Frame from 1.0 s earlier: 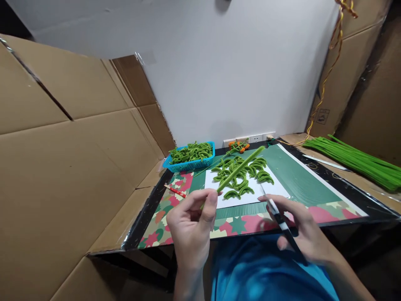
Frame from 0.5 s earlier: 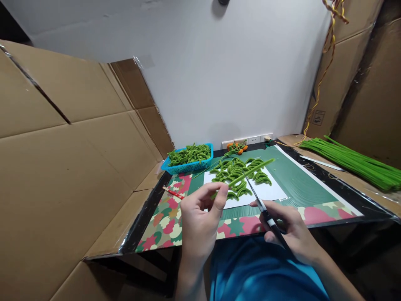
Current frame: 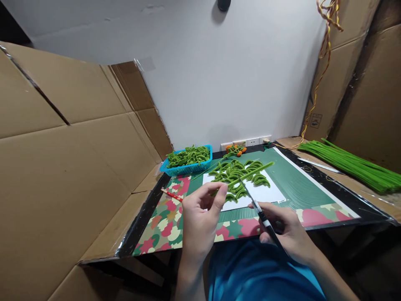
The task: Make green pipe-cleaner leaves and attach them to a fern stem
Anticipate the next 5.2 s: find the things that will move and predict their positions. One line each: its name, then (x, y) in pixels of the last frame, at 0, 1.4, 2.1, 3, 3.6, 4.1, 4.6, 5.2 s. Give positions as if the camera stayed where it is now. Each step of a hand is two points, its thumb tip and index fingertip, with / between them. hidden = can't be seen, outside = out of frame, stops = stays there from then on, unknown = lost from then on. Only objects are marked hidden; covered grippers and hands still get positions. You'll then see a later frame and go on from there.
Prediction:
black and white scissors: (263, 217) (264, 210) stops
green pipe cleaner: (247, 176) (234, 177) (269, 193) (279, 200) (283, 198) (276, 193) stops
left hand: (228, 186)/(229, 190) (218, 183)/(218, 184) (253, 198)/(254, 198) (264, 205)/(265, 209) (265, 204)/(267, 207) (253, 196)/(255, 198) (256, 197)/(261, 203) (262, 200)/(262, 202)
right hand: (256, 237)/(247, 207) (283, 212)/(261, 197) (279, 187)/(269, 184) (300, 185)/(296, 182) (300, 185)/(299, 182) (302, 185)/(292, 177) (304, 187)/(300, 181) (297, 182)/(293, 178)

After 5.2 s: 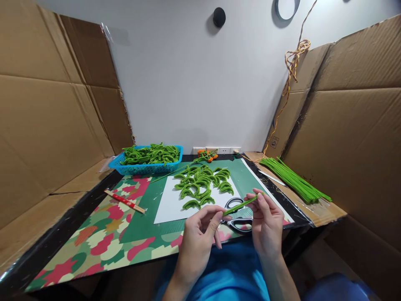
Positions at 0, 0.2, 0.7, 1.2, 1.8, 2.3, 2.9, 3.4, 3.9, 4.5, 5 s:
green pipe cleaner: (240, 206) (243, 207) (248, 209) (246, 210) (245, 210) (247, 210) (248, 210) (248, 210) (247, 221) (246, 209) (244, 208)
left hand: (226, 211)/(226, 213) (229, 212)/(229, 215) (231, 214)/(233, 219) (231, 215)/(232, 219) (233, 220)/(234, 220) (234, 223)/(234, 221) (231, 218)/(233, 220) (235, 222)/(229, 216) (238, 228)/(238, 231) (231, 219)/(237, 230) (230, 218)/(235, 230)
right hand: (258, 194)/(255, 191) (261, 195)/(258, 191) (267, 198)/(267, 195) (265, 197)/(264, 194) (261, 195)/(261, 192) (264, 196)/(263, 193) (270, 196)/(270, 194) (273, 198)/(273, 196) (271, 198)/(271, 196) (271, 190)/(271, 188) (278, 195)/(276, 185)

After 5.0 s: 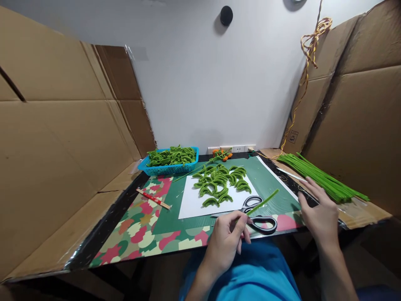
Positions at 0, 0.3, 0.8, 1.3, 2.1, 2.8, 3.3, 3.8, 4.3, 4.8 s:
green pipe cleaner: (262, 203) (264, 204) (262, 203) (263, 205) (262, 200) (246, 207) (246, 211) (243, 206) (249, 207) (248, 207)
left hand: (248, 212)/(254, 225) (246, 212)/(252, 228) (243, 209)/(248, 230) (245, 210)/(249, 227) (248, 215)/(249, 230) (243, 207)/(242, 210) (240, 205)/(239, 205) (232, 202)/(231, 203) (239, 204)/(237, 206) (238, 205)/(237, 207)
right hand: (299, 191)/(297, 180) (284, 190)/(273, 188) (301, 188)/(306, 177) (272, 201)/(268, 182) (258, 199)/(253, 190) (256, 211)/(240, 195) (256, 215)/(237, 199) (258, 214)/(250, 198) (263, 208)/(261, 200) (261, 206)/(260, 200)

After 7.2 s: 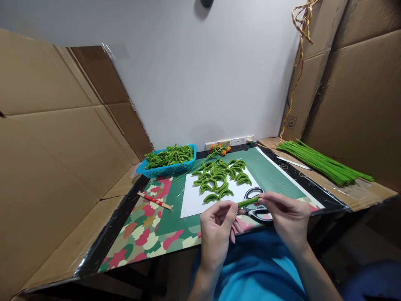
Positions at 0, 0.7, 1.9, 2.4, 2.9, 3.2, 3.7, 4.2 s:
green pipe cleaner: (248, 201) (240, 200) (239, 206) (235, 207) (235, 207) (224, 201) (212, 206) (216, 204)
left hand: (239, 203)/(239, 207) (236, 202)/(233, 198) (243, 206)/(244, 211) (242, 205)/(244, 206) (238, 203)/(237, 207) (218, 198)/(220, 204) (210, 197)/(215, 199) (215, 199)/(220, 201)
right hand: (260, 197)/(260, 197) (251, 202)/(252, 199) (249, 204)/(248, 204) (246, 210)/(243, 209) (248, 210)/(245, 208) (250, 207)/(248, 206) (259, 214)/(247, 201) (259, 213)/(250, 202)

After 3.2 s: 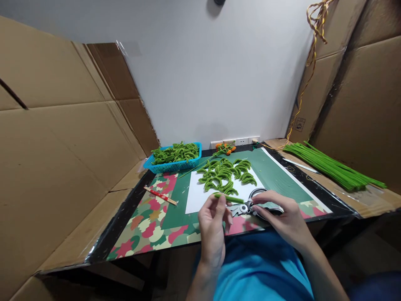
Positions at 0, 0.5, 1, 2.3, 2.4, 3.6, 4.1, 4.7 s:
black and white scissors: (249, 207) (248, 206) (248, 205) (247, 196) (247, 196) (252, 203) stops
green pipe cleaner: (229, 198) (218, 202) (222, 201) (207, 205) (208, 206) (233, 214) (229, 214) (227, 210)
left hand: (224, 195)/(225, 201) (216, 193)/(220, 196) (221, 196)/(225, 198) (204, 203)/(212, 206) (206, 203)/(215, 205) (232, 203)/(236, 210) (229, 201)/(230, 199) (236, 198)/(233, 201)
right hand: (255, 206)/(253, 205) (263, 213)/(251, 200) (263, 213)/(255, 201) (267, 207)/(266, 197) (267, 206)/(265, 197) (266, 208)/(254, 188) (264, 202)/(252, 188) (264, 205)/(251, 185)

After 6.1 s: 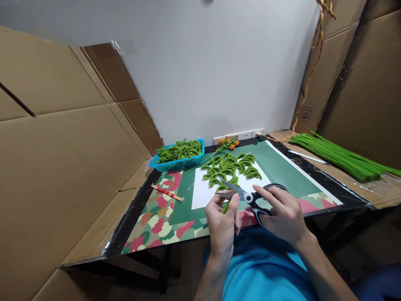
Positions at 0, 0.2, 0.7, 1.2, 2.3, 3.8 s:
black and white scissors: (251, 199) (252, 199) (252, 199) (253, 199) (291, 167) (284, 175)
green pipe cleaner: (226, 207) (226, 207) (226, 206) (227, 205) (228, 198) (225, 201)
left hand: (239, 192)/(235, 195) (238, 192)/(235, 195) (239, 193)/(238, 197) (242, 191)/(240, 197) (229, 187)/(232, 198) (232, 192)/(236, 193)
right hand: (265, 205)/(253, 187) (266, 204)/(254, 188) (266, 202)/(254, 190) (268, 203)/(255, 191) (289, 182)/(295, 159) (292, 178)/(291, 172)

